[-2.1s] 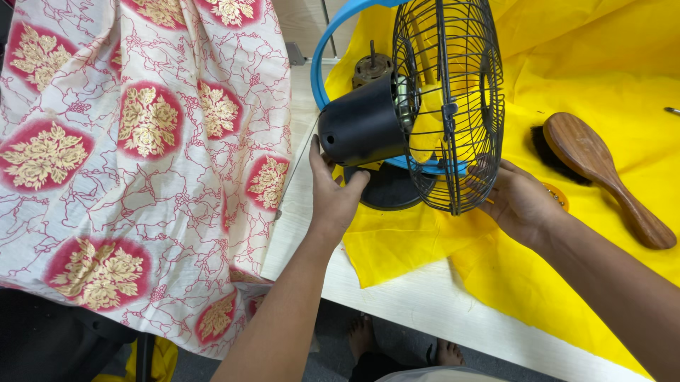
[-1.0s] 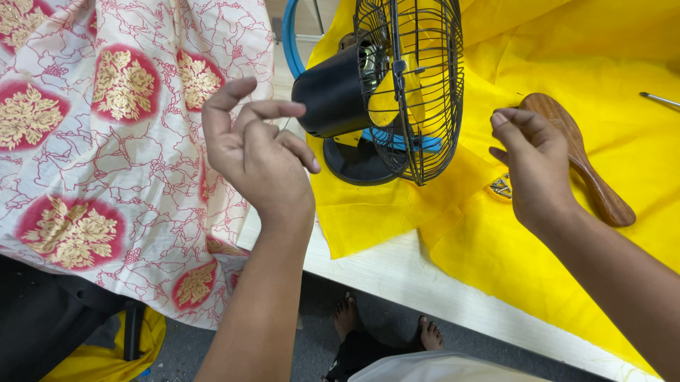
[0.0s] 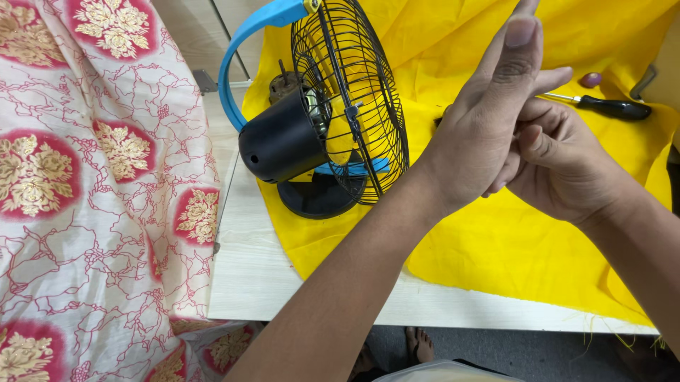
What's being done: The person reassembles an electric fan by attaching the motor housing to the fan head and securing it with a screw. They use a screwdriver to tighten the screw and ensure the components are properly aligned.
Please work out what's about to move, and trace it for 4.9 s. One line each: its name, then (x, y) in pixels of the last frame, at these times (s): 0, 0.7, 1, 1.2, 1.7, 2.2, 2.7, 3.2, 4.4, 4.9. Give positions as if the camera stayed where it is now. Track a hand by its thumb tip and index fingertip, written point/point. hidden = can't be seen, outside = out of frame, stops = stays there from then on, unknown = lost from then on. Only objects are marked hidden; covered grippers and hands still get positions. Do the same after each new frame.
left hand: (516, 25)/outside (458, 57)/(489, 19) (502, 41)/(513, 24) (514, 31)/(524, 29) (544, 34)/(525, 34) (539, 45)/(516, 43) (528, 71)/(499, 61) (519, 76)/(490, 64) (530, 127)/(502, 103) (565, 129)/(552, 124)
right hand: (538, 131)/(492, 123) (504, 149)/(479, 140) (531, 148)/(500, 140) (546, 135)/(531, 135) (559, 129)/(528, 131) (549, 121)/(536, 129) (534, 137)/(526, 142) (509, 147)/(493, 147) (535, 123)/(530, 143) (574, 104)/(597, 132)

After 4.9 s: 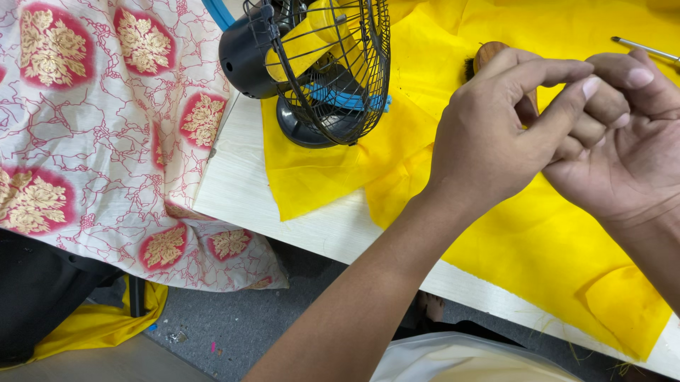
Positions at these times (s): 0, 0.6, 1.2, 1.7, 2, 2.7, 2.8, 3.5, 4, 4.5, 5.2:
black table fan with blue handle: (293, 55) (293, 55) (293, 55) (293, 55) (293, 55) (293, 55) (293, 55) (293, 55) (293, 55) (293, 55) (249, 60)
small silver screw: hidden hidden hidden hidden hidden (452, 161) (453, 161) (419, 151) (351, 173) (253, 108) (254, 98)
left hand: (586, 94)/(576, 86) (581, 103)/(572, 95) (525, 129)/(499, 123) (433, 128)/(426, 153) (437, 155)/(430, 158) (435, 168)/(430, 168) (437, 169)/(432, 169) (414, 156)/(424, 163) (334, 176)/(347, 180) (245, 112)/(258, 113) (245, 100)/(256, 96)
right hand: (637, 66)/(650, 110) (616, 74)/(603, 114) (563, 94)/(550, 119) (484, 150)/(481, 141) (474, 163)/(469, 151) (465, 168)/(464, 155) (464, 167)/(464, 155) (428, 154)/(428, 155) (356, 181)/(352, 177) (294, 148)/(301, 136) (256, 90)/(270, 93)

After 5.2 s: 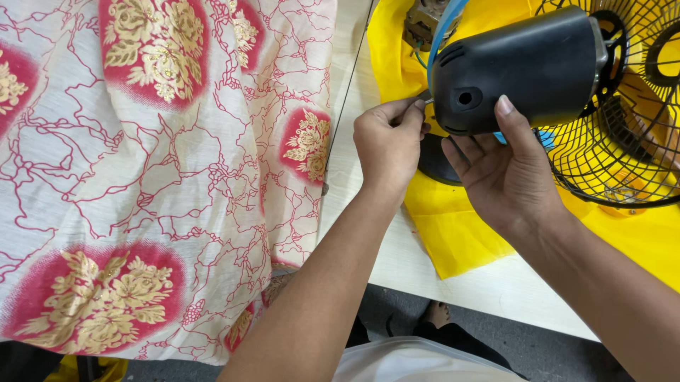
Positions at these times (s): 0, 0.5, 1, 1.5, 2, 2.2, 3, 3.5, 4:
black table fan with blue handle: (574, 68) (574, 64) (576, 61) (556, 57) (531, 57) (525, 54) (524, 62) (532, 62) (534, 59)
small silver screw: (427, 102) (431, 99) (437, 92) (429, 94) (431, 89) (430, 90) (429, 91) (435, 90) (427, 92)
left hand: (419, 103)/(424, 98) (423, 99)/(427, 97) (427, 93)/(428, 88) (420, 98)/(419, 90) (423, 93)/(423, 84) (423, 92)/(423, 83) (424, 97)/(423, 83) (425, 94)/(430, 81) (422, 97)/(421, 78)
right hand: (501, 103)/(490, 106) (506, 98)/(491, 98) (513, 82)/(494, 84) (505, 83)/(485, 84) (492, 77)/(483, 71) (488, 75)/(482, 70) (483, 82)/(476, 79) (490, 83)/(480, 83) (490, 82)/(473, 82)

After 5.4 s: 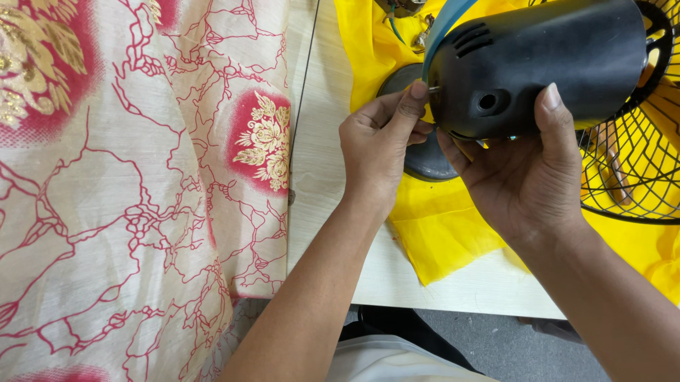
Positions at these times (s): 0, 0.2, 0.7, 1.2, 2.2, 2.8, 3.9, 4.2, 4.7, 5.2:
black table fan with blue handle: (611, 62) (615, 60) (624, 57) (636, 60) (624, 62) stops
small silver screw: (433, 89) (433, 89) (432, 91) (434, 93) (419, 92) (420, 98) stops
left hand: (421, 89)/(426, 100) (423, 87)/(427, 95) (423, 83)/(429, 89) (428, 90)/(431, 96) (424, 96)/(423, 95) (419, 86)/(425, 112) (407, 78)/(416, 111) (415, 80)/(422, 111) (426, 87)/(429, 104) (420, 80)/(425, 110)
right hand: (551, 85)/(493, 77) (551, 89)/(492, 82) (557, 88)/(498, 81) (553, 96)/(511, 85) (534, 94)/(492, 90) stops

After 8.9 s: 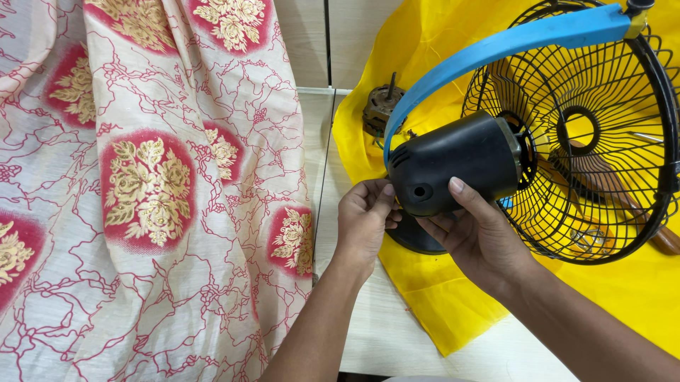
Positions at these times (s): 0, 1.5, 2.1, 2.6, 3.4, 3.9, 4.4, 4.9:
left hand: (393, 183)/(396, 188) (386, 179)/(394, 202) (385, 178)/(396, 199) (386, 179)/(396, 201) (393, 184)/(395, 183) (392, 182)/(397, 191) (390, 180)/(396, 195) (390, 181)/(397, 199)

